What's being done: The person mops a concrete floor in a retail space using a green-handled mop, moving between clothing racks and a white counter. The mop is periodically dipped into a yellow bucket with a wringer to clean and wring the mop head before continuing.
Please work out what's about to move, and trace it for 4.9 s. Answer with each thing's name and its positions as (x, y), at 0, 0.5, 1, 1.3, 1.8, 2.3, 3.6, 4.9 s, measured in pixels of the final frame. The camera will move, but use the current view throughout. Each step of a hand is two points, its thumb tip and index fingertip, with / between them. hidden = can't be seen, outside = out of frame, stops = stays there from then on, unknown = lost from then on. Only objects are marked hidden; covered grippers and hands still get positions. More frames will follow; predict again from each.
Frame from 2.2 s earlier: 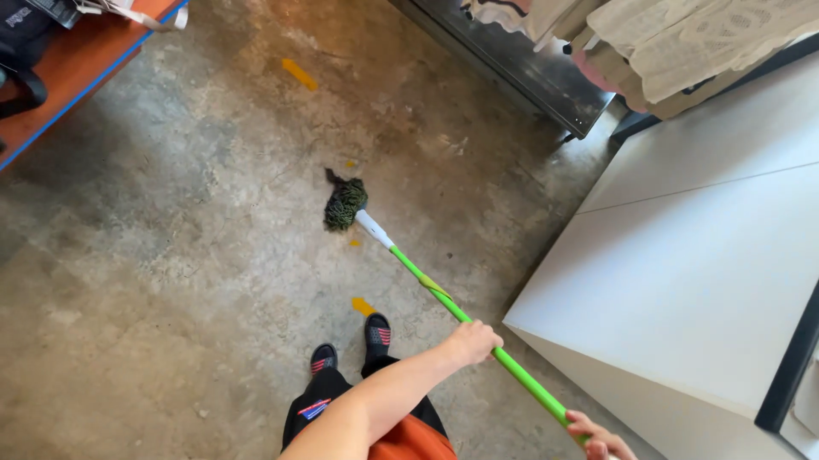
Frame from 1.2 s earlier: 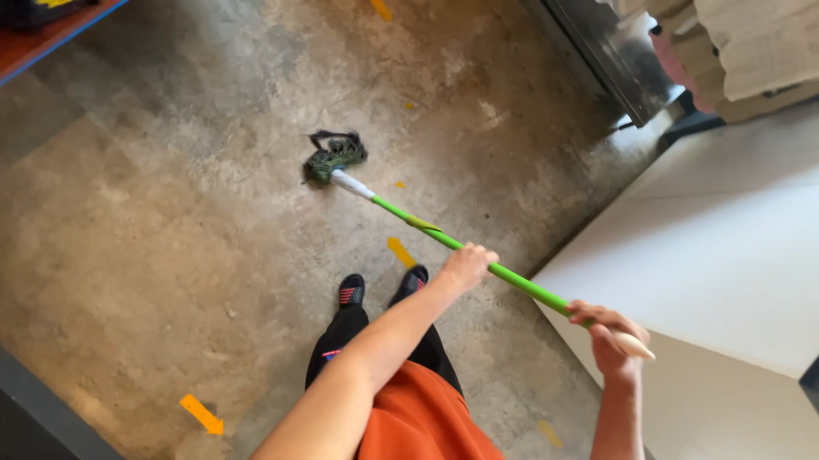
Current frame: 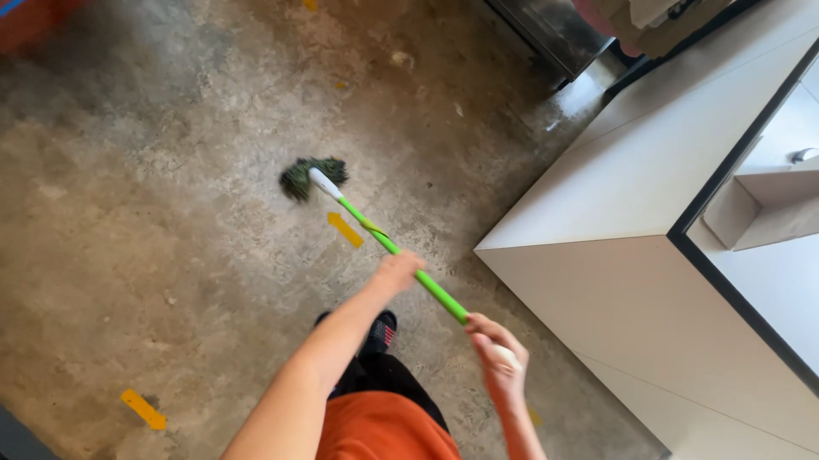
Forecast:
green-handled string mop: (379, 234) (445, 261) (292, 239) (306, 255) (219, 305) (287, 284) (436, 319) (491, 369)
left hand: (414, 271)/(421, 273) (488, 312)/(495, 315) (340, 253)/(345, 247) (375, 260)/(383, 261) (290, 285)/(299, 281) (369, 288)/(375, 288) (441, 348)/(450, 350) (489, 429)/(494, 434)
right hand: (477, 335)/(473, 332) (594, 403)/(581, 398) (404, 290)/(402, 284) (463, 284)/(453, 273) (367, 286)/(356, 274) (451, 310)/(443, 309) outside/(525, 459) outside

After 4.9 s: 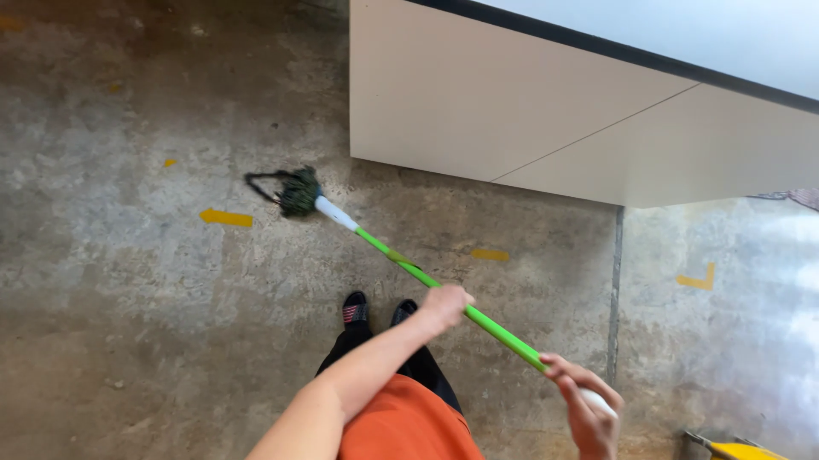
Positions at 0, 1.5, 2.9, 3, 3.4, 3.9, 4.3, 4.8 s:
green-handled string mop: (409, 266) (517, 257) (498, 274) (533, 276) (653, 288) (549, 290) (490, 301) (590, 285)
left hand: (458, 311)/(464, 312) (552, 265)/(558, 252) (415, 361)/(398, 349) (468, 354)/(461, 351) (626, 331)/(632, 327) (498, 350)/(494, 334) (392, 362)/(397, 357) (537, 345)/(544, 338)
right hand: (564, 378)/(555, 378) (643, 340)/(659, 272) (411, 305)/(409, 295) (449, 298)/(444, 290) (581, 303)/(594, 280) (465, 303)/(466, 302) (413, 321)/(416, 314) (520, 305)/(531, 300)

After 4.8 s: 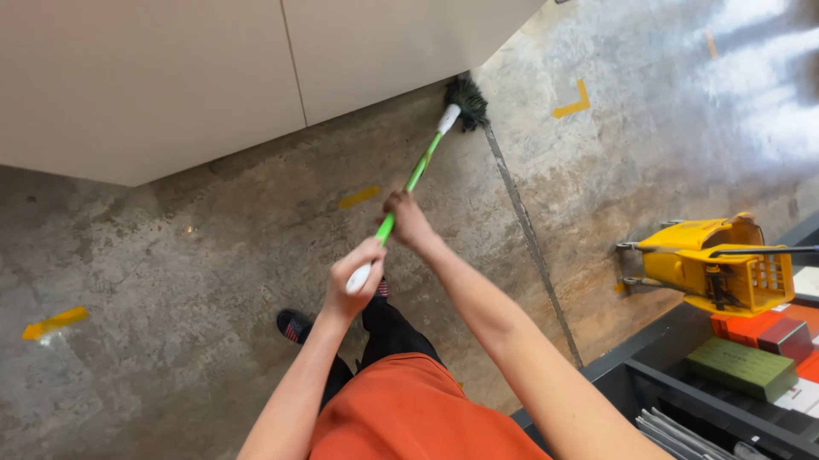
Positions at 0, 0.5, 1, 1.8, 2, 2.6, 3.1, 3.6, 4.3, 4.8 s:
green-handled string mop: (417, 172) (419, 189) (404, 230) (404, 250) (329, 334) (447, 249) (413, 261) (376, 297) (485, 302) (362, 430)
left hand: (379, 262)/(380, 253) (386, 290)/(391, 284) (344, 365)/(349, 358) (373, 365)/(376, 358) outside (422, 340)/(428, 334) (356, 379)/(358, 362) (258, 446)/(268, 430) (444, 409)/(450, 397) outside
right hand: (377, 221)/(385, 211) (382, 247)/(389, 238) (349, 310)/(358, 295) (350, 298)/(363, 292) (262, 406)/(279, 388) (393, 283)/(398, 278) (345, 307)/(362, 302) (298, 352)/(302, 348) (414, 324)/(429, 321) outside

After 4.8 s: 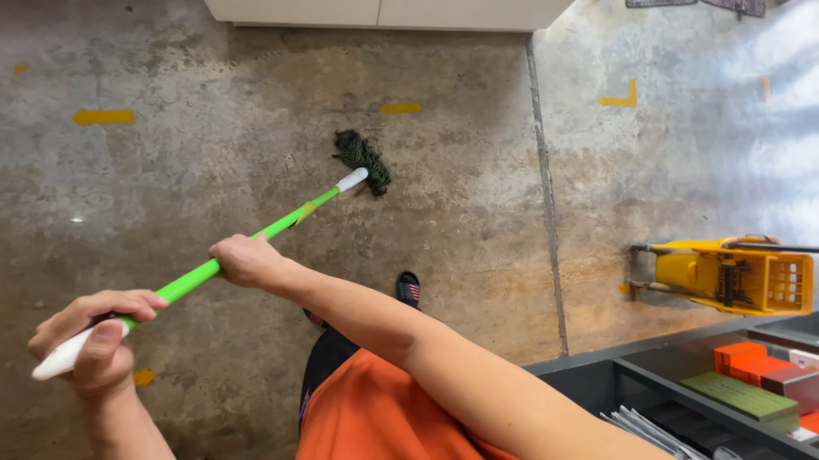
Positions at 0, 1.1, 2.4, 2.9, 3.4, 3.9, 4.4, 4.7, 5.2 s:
green-handled string mop: (294, 217) (381, 238) (68, 262) outside outside outside (7, 84) outside (45, 128)
left hand: (109, 320)/(139, 311) (314, 316)/(320, 307) (82, 387)/(68, 380) (0, 159)/outside outside outside (151, 152)/(146, 152) (124, 110)/(117, 113) (185, 152)/(191, 159)
right hand: (214, 277)/(221, 268) (330, 265)/(333, 263) (124, 347)/(95, 340) (51, 177)/outside outside outside (63, 200)/(82, 196) (55, 147)/(62, 141) (159, 151)/(160, 155)

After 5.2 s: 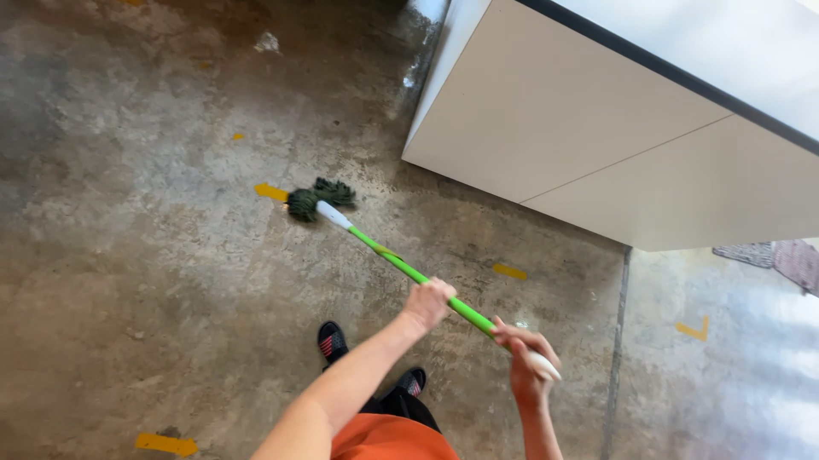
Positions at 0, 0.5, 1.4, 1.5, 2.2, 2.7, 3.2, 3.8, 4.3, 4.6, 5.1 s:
green-handled string mop: (392, 257) (308, 250) (204, 214) (209, 204) (237, 79) (252, 3) outside outside outside outside outside
left hand: (443, 294)/(445, 301) (358, 286)/(357, 280) (246, 284)/(239, 270) (246, 278)/(245, 267) (244, 160)/(245, 150) (250, 88)/(254, 81) (261, 41)/(269, 28) (323, 32)/(329, 42) (322, 58)/(321, 66) (338, 16)/(337, 26) (327, 8)/(329, 19)
right hand: (519, 339)/(510, 338) (361, 361)/(369, 358) (185, 388)/(191, 360) (194, 378)/(208, 351) (204, 211)/(198, 194) (174, 84)/(168, 70) (198, 14)/(203, 1) (260, 9)/outside (256, 44)/(271, 34) (297, 15)/(300, 4) (290, 14)/(290, 3)

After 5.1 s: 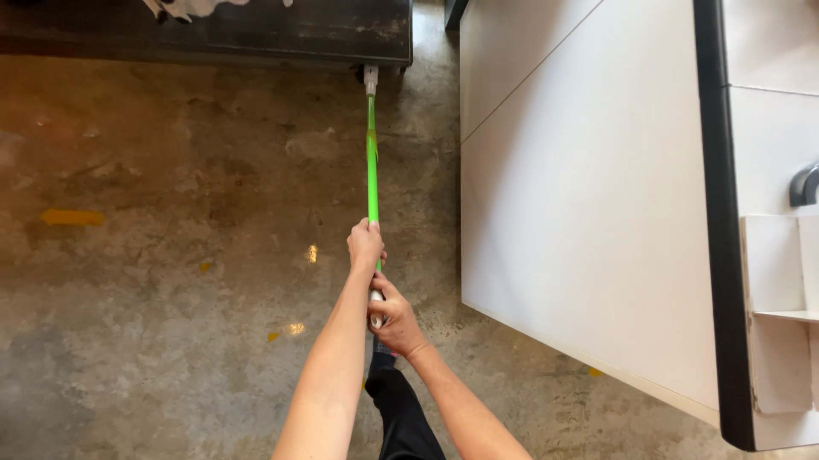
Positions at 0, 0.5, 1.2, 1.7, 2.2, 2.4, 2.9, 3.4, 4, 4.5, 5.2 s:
green-handled string mop: (371, 153) (367, 183) (381, 260) (396, 182) (389, 152) (391, 169) (383, 216) (378, 262) (383, 379) (389, 385) (372, 268)
long dark metal bar: hidden hidden hidden hidden hidden (218, 63) (195, 88) (170, 126) (120, 253) (119, 259) (163, 173)
left hand: (373, 223)/(378, 233) (362, 253)/(367, 261) (378, 326)/(383, 327) (405, 252)/(400, 251) (399, 222)/(401, 227) (397, 242)/(399, 241) (389, 289)/(394, 293) (381, 339)/(385, 338) outside outside (374, 398)/(360, 367)
right hand: (366, 318)/(363, 310) (342, 366)/(340, 351) outside/(369, 434) (401, 303)/(407, 280) (386, 289)/(403, 248) (382, 313)/(403, 270) (370, 373)/(393, 325) (355, 443)/(383, 387) outside outside outside/(373, 434)

